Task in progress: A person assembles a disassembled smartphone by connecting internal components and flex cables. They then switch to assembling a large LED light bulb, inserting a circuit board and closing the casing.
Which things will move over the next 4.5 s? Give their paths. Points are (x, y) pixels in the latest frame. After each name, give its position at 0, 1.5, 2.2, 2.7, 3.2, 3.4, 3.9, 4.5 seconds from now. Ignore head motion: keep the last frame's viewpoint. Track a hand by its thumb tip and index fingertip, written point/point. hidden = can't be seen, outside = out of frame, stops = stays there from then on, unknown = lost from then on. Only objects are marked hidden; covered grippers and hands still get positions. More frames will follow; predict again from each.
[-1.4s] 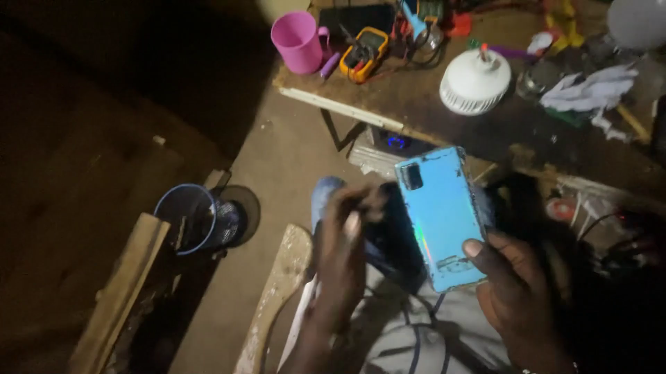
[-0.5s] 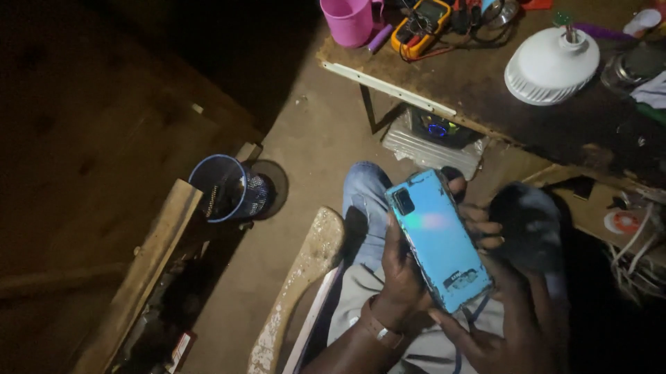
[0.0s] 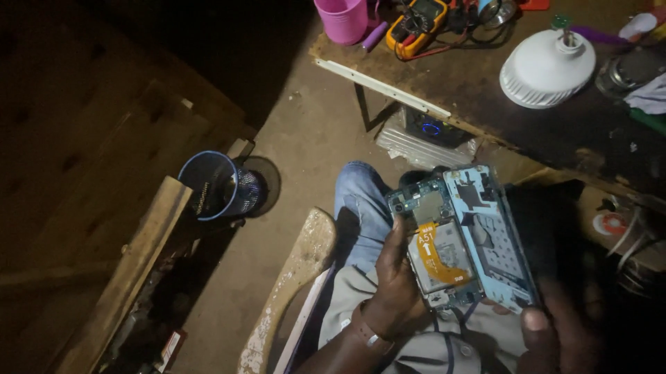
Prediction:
light blue phone back cover: (491, 239) (509, 242) stops
left hand: (398, 220)/(446, 208) (410, 224)/(454, 212) (415, 226)/(458, 213) (413, 228)/(455, 214) (406, 226)/(454, 219) stops
right hand: (536, 312)/(537, 266) (534, 300)/(526, 272) (535, 301)/(519, 279) (535, 303)/(527, 272) (539, 303)/(518, 290) (538, 303)/(522, 287) (539, 306)/(555, 261) (538, 303)/(528, 283)

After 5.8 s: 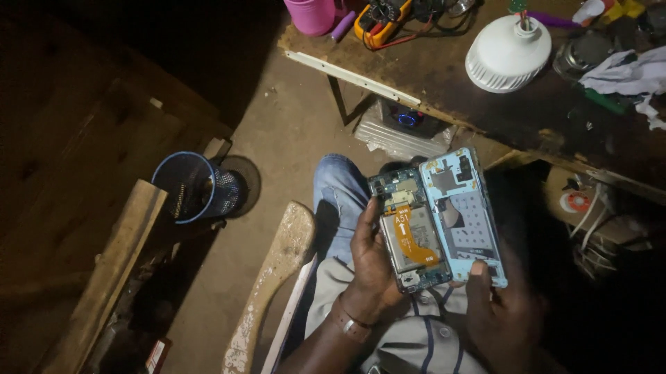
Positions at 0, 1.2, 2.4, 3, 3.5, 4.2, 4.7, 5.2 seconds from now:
smartphone body with orange flex cable: (410, 231) (413, 219) (396, 224) (410, 233) (414, 238) (430, 239) (433, 240) (420, 243)
light blue phone back cover: (464, 218) (445, 213) (490, 205) (547, 131) (538, 124) stops
left hand: (373, 203)/(414, 200) (392, 191)/(409, 194) (363, 190)/(419, 173) (378, 197)/(435, 178) (382, 201)/(440, 185) (398, 202)/(460, 185) (402, 205)/(464, 191) (388, 210)/(443, 192)
right hand: (481, 268)/(495, 238) (462, 261)/(466, 226) (504, 249)/(511, 216) (549, 163)/(576, 137) (534, 153)/(579, 126) (448, 301)/(441, 276) (435, 282)/(427, 278) (560, 184)/(561, 187)

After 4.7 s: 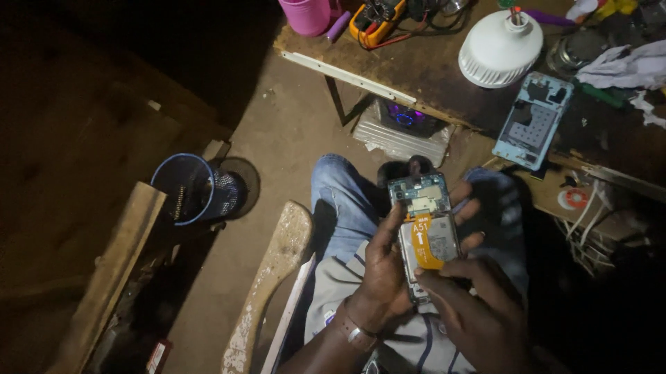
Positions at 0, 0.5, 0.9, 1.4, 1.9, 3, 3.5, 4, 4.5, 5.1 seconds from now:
smartphone body with orange flex cable: (427, 237) (414, 241) (416, 249) (427, 248) (430, 260) (399, 184) (388, 185) (387, 181) (389, 185) (395, 195)
left hand: (396, 202)/(457, 188) (382, 207)/(437, 190) (380, 214)/(440, 194) (402, 231)/(435, 225) (396, 255)/(412, 255) (393, 196)/(398, 174) (375, 203)/(382, 196) (366, 173)/(389, 176) (371, 170)/(393, 178) (389, 192)/(401, 175)
right hand: (429, 279)/(421, 275) (556, 181)/(557, 184) (555, 131)/(557, 124) (428, 257)/(488, 188) (422, 280)/(487, 198) (426, 209)/(420, 185) (383, 187)/(377, 172) (374, 191)/(369, 171) (377, 193)/(375, 180) (414, 205)/(430, 185)

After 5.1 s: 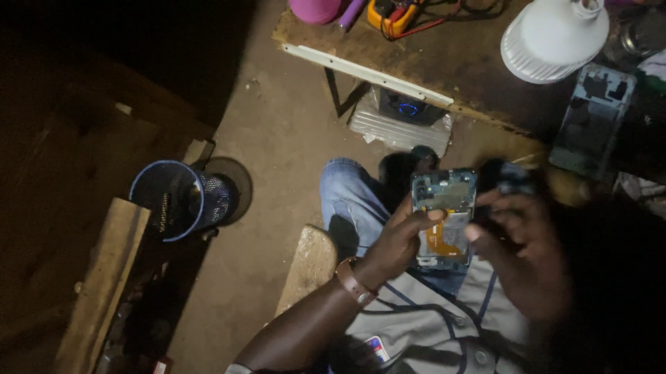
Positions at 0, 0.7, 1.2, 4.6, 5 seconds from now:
smartphone body with orange flex cable: (443, 219) (475, 241) (484, 252) hidden (468, 125)
left hand: (438, 218)/(447, 194) (450, 221)/(450, 207) (448, 233)/(454, 215) (453, 146)/(484, 149) (432, 129)/(447, 114)
right hand: (470, 233)/(487, 208) (460, 252)/(460, 230) (466, 264)/(460, 243) (553, 194)/(539, 229) (455, 124)/(464, 138)

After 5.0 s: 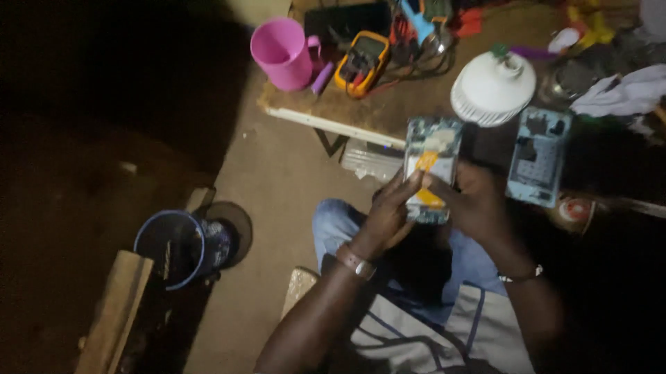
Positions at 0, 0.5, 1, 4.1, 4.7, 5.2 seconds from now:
left hand: (402, 174)/(416, 159) (410, 166)/(419, 145) (398, 161)/(420, 155) (392, 180)/(419, 154) (395, 189)/(398, 160) (408, 177)/(397, 140)
right hand: (415, 173)/(426, 184) (429, 190)/(444, 156) (425, 188)/(434, 155) (429, 335)/(405, 306) (432, 243)/(437, 199) (449, 217)/(453, 183)

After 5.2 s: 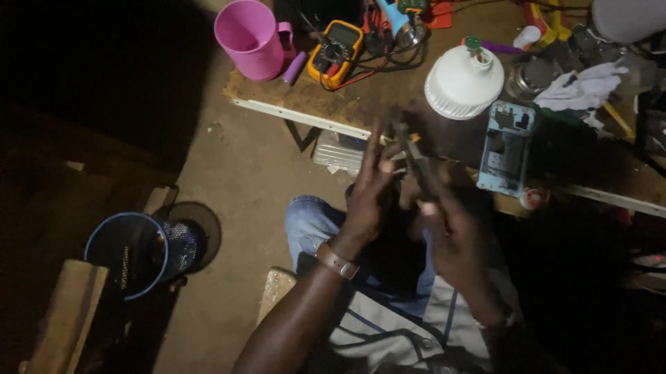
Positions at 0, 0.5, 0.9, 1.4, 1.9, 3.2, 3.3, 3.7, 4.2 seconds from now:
smartphone body with orange flex cable: (413, 158) (429, 156) (427, 157) (428, 157) (427, 157) (425, 158) (423, 156) (394, 167) (398, 172)
left hand: (387, 167)/(374, 130) (402, 171)/(395, 136) (406, 173)/(394, 135) (409, 175)/(395, 136) (406, 171)/(394, 135) (403, 169)/(394, 132) (412, 176)/(392, 127) (398, 174)/(385, 142) (421, 188)/(414, 152)
right hand: (429, 206)/(432, 172) (461, 198)/(443, 168) (460, 191)/(442, 174) (446, 205)/(437, 178) (452, 209)/(440, 178) (463, 193)/(439, 179) (452, 197)/(436, 180) (390, 227)/(393, 191) (418, 228)/(412, 196)

